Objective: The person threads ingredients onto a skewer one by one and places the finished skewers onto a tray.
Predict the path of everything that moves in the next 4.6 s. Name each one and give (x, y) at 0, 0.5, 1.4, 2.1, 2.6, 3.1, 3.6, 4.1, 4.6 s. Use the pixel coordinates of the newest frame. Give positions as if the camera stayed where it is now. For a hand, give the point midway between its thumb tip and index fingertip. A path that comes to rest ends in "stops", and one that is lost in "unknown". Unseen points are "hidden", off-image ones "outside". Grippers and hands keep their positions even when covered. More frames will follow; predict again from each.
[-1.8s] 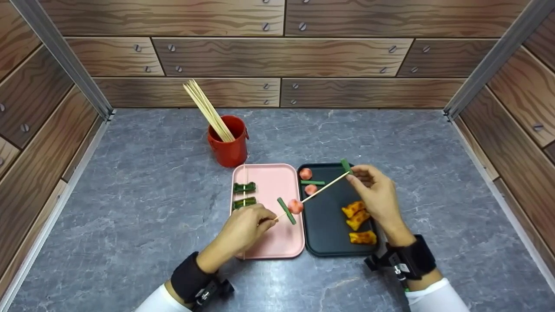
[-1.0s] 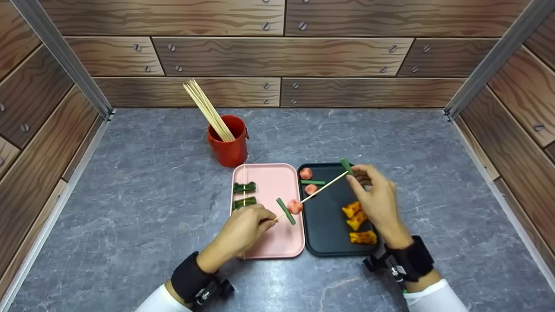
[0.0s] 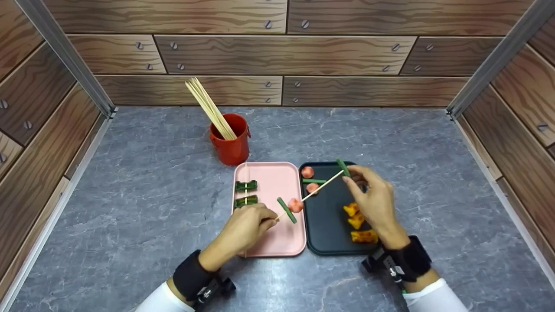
green vegetable stick: (344, 169) (349, 171) (347, 172) (344, 174) (331, 182) (323, 188) (313, 198) (308, 201) (308, 197)
right hand: (352, 176) (358, 175) (355, 179) (352, 182) (339, 191) (331, 197) (321, 205) (317, 209) (319, 202)

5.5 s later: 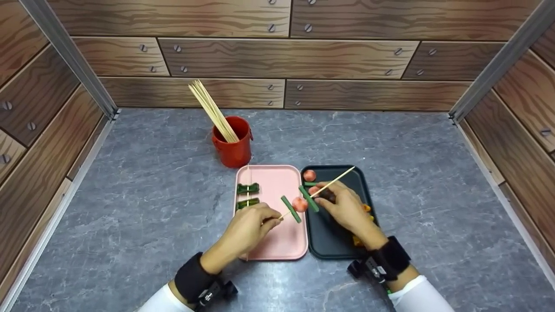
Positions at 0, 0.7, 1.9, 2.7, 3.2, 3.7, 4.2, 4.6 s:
pink meatball: (314, 191) (314, 193) (328, 196) (345, 181) (350, 177) (356, 173) stops
right hand: (323, 195) (322, 197) (334, 200) (350, 188) (356, 182) (362, 178) stops

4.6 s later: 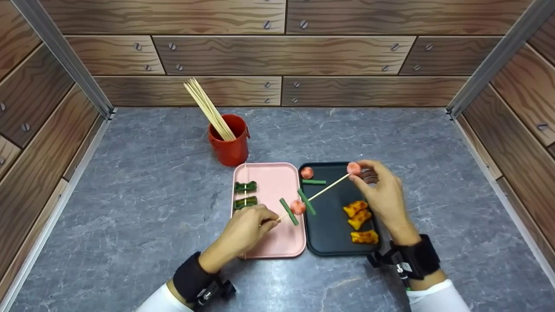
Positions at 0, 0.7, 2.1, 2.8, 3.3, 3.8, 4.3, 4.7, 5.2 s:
pink meatball: (354, 169) (351, 170) (346, 174) (337, 178) (335, 179) (326, 185) (317, 193) (315, 194) (312, 191)
right hand: (360, 174) (356, 175) (354, 175) (347, 182) (344, 184) (335, 189) (326, 196) (322, 197) (340, 179)

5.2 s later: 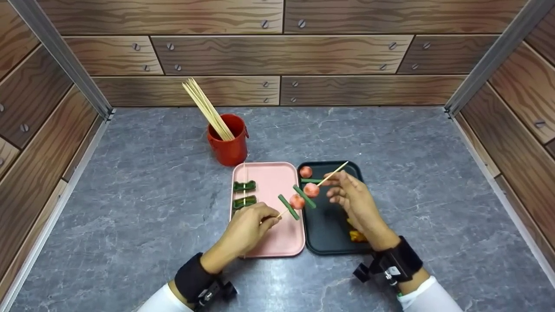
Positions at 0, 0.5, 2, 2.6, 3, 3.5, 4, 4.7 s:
green vegetable stick: (312, 180) (312, 180) hidden (320, 182) (323, 183) (328, 179) (340, 171) (350, 166)
right hand: (338, 178) (332, 180) (325, 189) (331, 186) (336, 188) (337, 186) (348, 179) (357, 173)

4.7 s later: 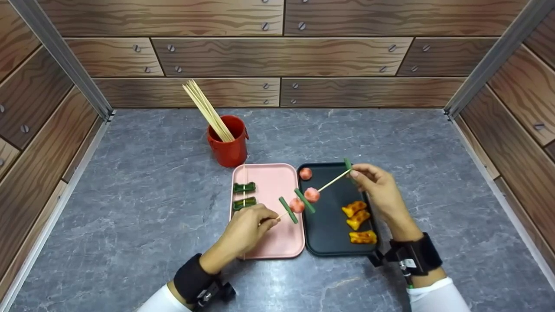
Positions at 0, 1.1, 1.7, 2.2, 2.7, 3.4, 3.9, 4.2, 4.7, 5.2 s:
green vegetable stick: (349, 167) (351, 171) (349, 172) (349, 177) (348, 177) (349, 175) (341, 177) (330, 186) (323, 190) (320, 185)
right hand: (357, 175) (358, 176) (358, 180) (356, 184) (356, 186) (358, 179) (351, 183) (337, 192) (329, 196) (340, 181)

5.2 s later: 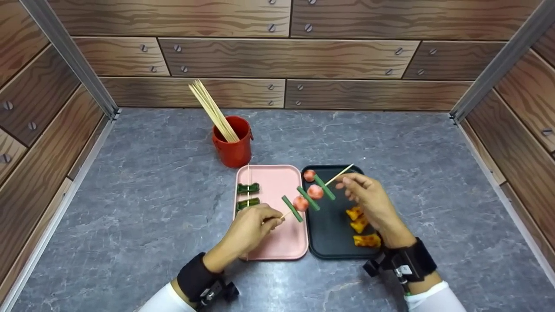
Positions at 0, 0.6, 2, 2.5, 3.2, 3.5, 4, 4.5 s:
green vegetable stick: (292, 209) (289, 204) (289, 203) (290, 205) (290, 205) (288, 206) (285, 205) (280, 205)
pink meatball: (301, 203) (298, 199) (298, 198) (298, 198) (298, 200) (297, 201) (294, 201) (290, 200)
pink meatball: (310, 175) (310, 175) (308, 175) (316, 176) (333, 178) (339, 177) (341, 177) (350, 176)
left hand: (291, 223) (288, 219) (288, 218) (288, 219) (288, 219) (287, 219) (283, 218) (278, 217)
right hand: (345, 183) (340, 173) (318, 178) (324, 181) (339, 182) (343, 181) (347, 181) (357, 178)

